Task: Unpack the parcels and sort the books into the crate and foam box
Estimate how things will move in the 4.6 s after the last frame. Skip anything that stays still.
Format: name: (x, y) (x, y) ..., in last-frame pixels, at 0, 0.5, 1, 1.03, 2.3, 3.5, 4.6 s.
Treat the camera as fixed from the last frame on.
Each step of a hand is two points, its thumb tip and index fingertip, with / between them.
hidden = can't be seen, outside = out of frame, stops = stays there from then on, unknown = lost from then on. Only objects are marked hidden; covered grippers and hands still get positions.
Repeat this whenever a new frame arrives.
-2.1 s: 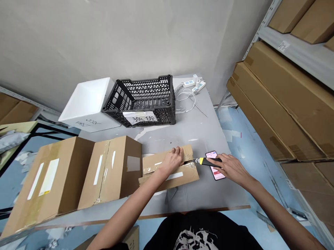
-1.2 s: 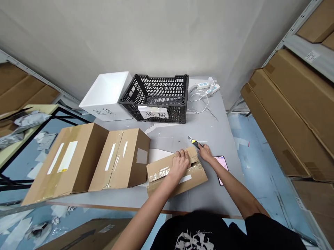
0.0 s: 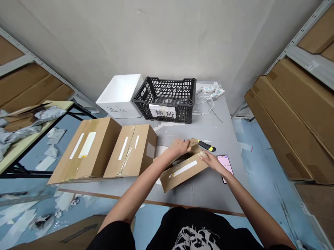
small cardboard box: (181, 167) (178, 157) (173, 152) (173, 152) (175, 145) (175, 146) (176, 159)
black and yellow utility knife: (206, 146) (206, 146) (206, 146) (206, 146) (202, 143) (211, 155) (201, 140)
left hand: (190, 147)/(187, 143) (169, 136)/(162, 133) (156, 145)/(147, 140) (155, 146)/(149, 140) (191, 155)/(187, 152) (191, 155)/(187, 154) (189, 182)/(189, 182)
right hand: (200, 156)/(199, 149) (190, 158)/(198, 145) (193, 148)/(190, 147) (192, 146)/(190, 146) (206, 148)/(206, 143) (219, 157)/(212, 154) (204, 147)/(204, 142)

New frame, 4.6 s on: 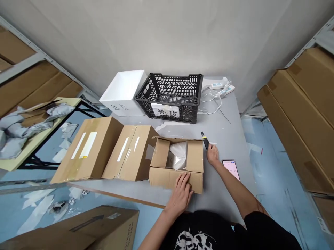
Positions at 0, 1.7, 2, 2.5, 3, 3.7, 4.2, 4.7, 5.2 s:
small cardboard box: (177, 164) (185, 157) (186, 157) (186, 157) (187, 169) (188, 158) (184, 164) (183, 166) (188, 141)
thin book with a pale illustrated cover: (175, 161) (186, 162) (186, 161) (186, 161) (187, 163) (188, 162) (187, 162) (187, 162) hidden
translucent white wrapping bag: (179, 151) (190, 151) (191, 151) (191, 151) (191, 153) (188, 152) (183, 154) (184, 153) hidden
left hand: (191, 190)/(191, 190) (151, 159)/(152, 157) (154, 162)/(153, 156) (164, 162)/(166, 162) (174, 183)/(169, 164) (166, 175)/(170, 175) (169, 176)/(173, 173) (170, 146)/(171, 146) (158, 139)/(169, 130)
right hand: (208, 150)/(209, 145) (222, 148)/(216, 147) (224, 151)/(223, 144) (207, 156)/(205, 156) (212, 157)/(212, 151) (191, 143)/(187, 140) (192, 144)/(185, 136) (207, 180)/(212, 170) (209, 149)/(205, 143)

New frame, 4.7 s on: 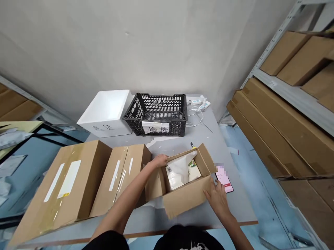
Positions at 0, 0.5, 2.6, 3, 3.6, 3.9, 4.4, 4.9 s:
small cardboard box: (183, 179) (186, 153) (175, 168) (177, 186) (180, 192) (182, 190) stops
black and yellow utility knife: (193, 146) (193, 146) (193, 146) (193, 146) (193, 146) (193, 146) (197, 151) (207, 150)
thin book with a pale illustrated cover: (185, 174) hidden hidden hidden (187, 150) stops
translucent white wrapping bag: (181, 166) hidden hidden hidden (167, 154) stops
left hand: (167, 161)/(168, 162) (159, 156)/(167, 146) (150, 159)/(164, 161) (162, 174)/(164, 165) (169, 185)/(166, 178) (171, 186)/(166, 176) (195, 185)/(176, 174) (197, 183)/(178, 172)
right hand: (207, 188)/(209, 177) (204, 157)/(200, 153) (202, 183)/(196, 173) (201, 196)/(192, 186) (199, 191)/(193, 185) (209, 170)/(205, 168) (202, 160)/(201, 156) (210, 157)/(212, 151)

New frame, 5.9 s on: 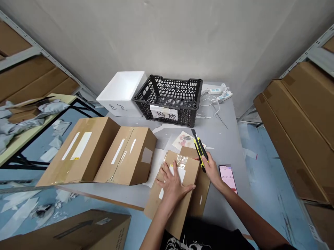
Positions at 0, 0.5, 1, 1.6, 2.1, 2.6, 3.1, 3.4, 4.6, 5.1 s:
small cardboard box: (175, 191) (174, 197) (173, 194) (166, 196) (165, 180) (171, 177) (167, 177) (167, 176) (170, 178) (171, 176)
black and yellow utility knife: (200, 149) (198, 154) (197, 152) (184, 157) (185, 153) (192, 170) (177, 175) (176, 174) (184, 178) (190, 181)
left hand: (192, 186)/(172, 162) (192, 190)/(174, 163) (189, 191)/(171, 162) (182, 198)/(164, 165) (181, 191)/(164, 159) (182, 201)/(165, 171) (178, 206)/(160, 179) (177, 207)/(160, 179) (183, 201)/(164, 177) (182, 199)/(164, 177)
right hand: (202, 156)/(199, 153) (200, 160)/(197, 156) (199, 159)/(195, 156) (189, 165)/(185, 165) (188, 163)/(184, 161) (203, 179)/(195, 164) (196, 184)/(184, 172) (195, 184)/(183, 171) (220, 190)/(192, 179) (227, 198)/(200, 183)

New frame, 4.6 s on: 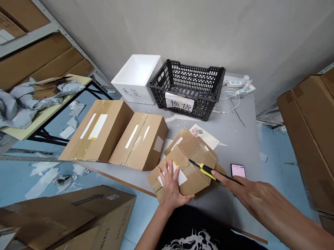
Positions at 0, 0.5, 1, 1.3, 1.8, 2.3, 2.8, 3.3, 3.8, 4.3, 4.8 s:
small cardboard box: (184, 169) (185, 167) (184, 165) (185, 160) (192, 157) (202, 147) (197, 141) stops
black and yellow utility knife: (210, 172) (215, 177) (235, 177) (228, 163) (220, 140) (217, 129) (206, 123) (205, 124) (205, 125) (206, 128) (209, 140)
left hand: (196, 193)/(179, 167) (196, 191)/(179, 167) (194, 188)/(177, 165) (195, 171)/(180, 154) (179, 158)/(172, 147) (202, 153)/(192, 138) (199, 142)/(188, 132) (198, 142)/(188, 131) unknown
right hand: (245, 190)/(215, 174) (253, 200)/(224, 180) (268, 193)/(249, 173) (232, 166)/(228, 159) (220, 146)/(219, 142) (223, 139)/(223, 134) (211, 133)/(209, 123) (210, 135)/(206, 123) (210, 138)/(206, 125) (210, 141)/(206, 129) (217, 157)/(209, 142)

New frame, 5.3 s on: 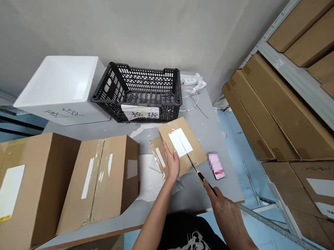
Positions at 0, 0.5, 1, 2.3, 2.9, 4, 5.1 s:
small cardboard box: (178, 147) (181, 147) (176, 163) (171, 168) stops
black and yellow utility knife: (202, 178) (221, 183) (211, 150) (205, 158) (205, 159) (209, 168) (207, 172)
left hand: (174, 150)/(164, 142) (176, 128)/(171, 119) (158, 167)/(142, 159) (175, 165)/(166, 149) (174, 163)/(164, 149) stops
right hand: (225, 203)/(204, 181) (226, 186)/(220, 181) (215, 158)/(210, 153) (209, 163)/(202, 154) (210, 163)/(202, 156) (216, 173)/(208, 164) (216, 184)/(210, 173)

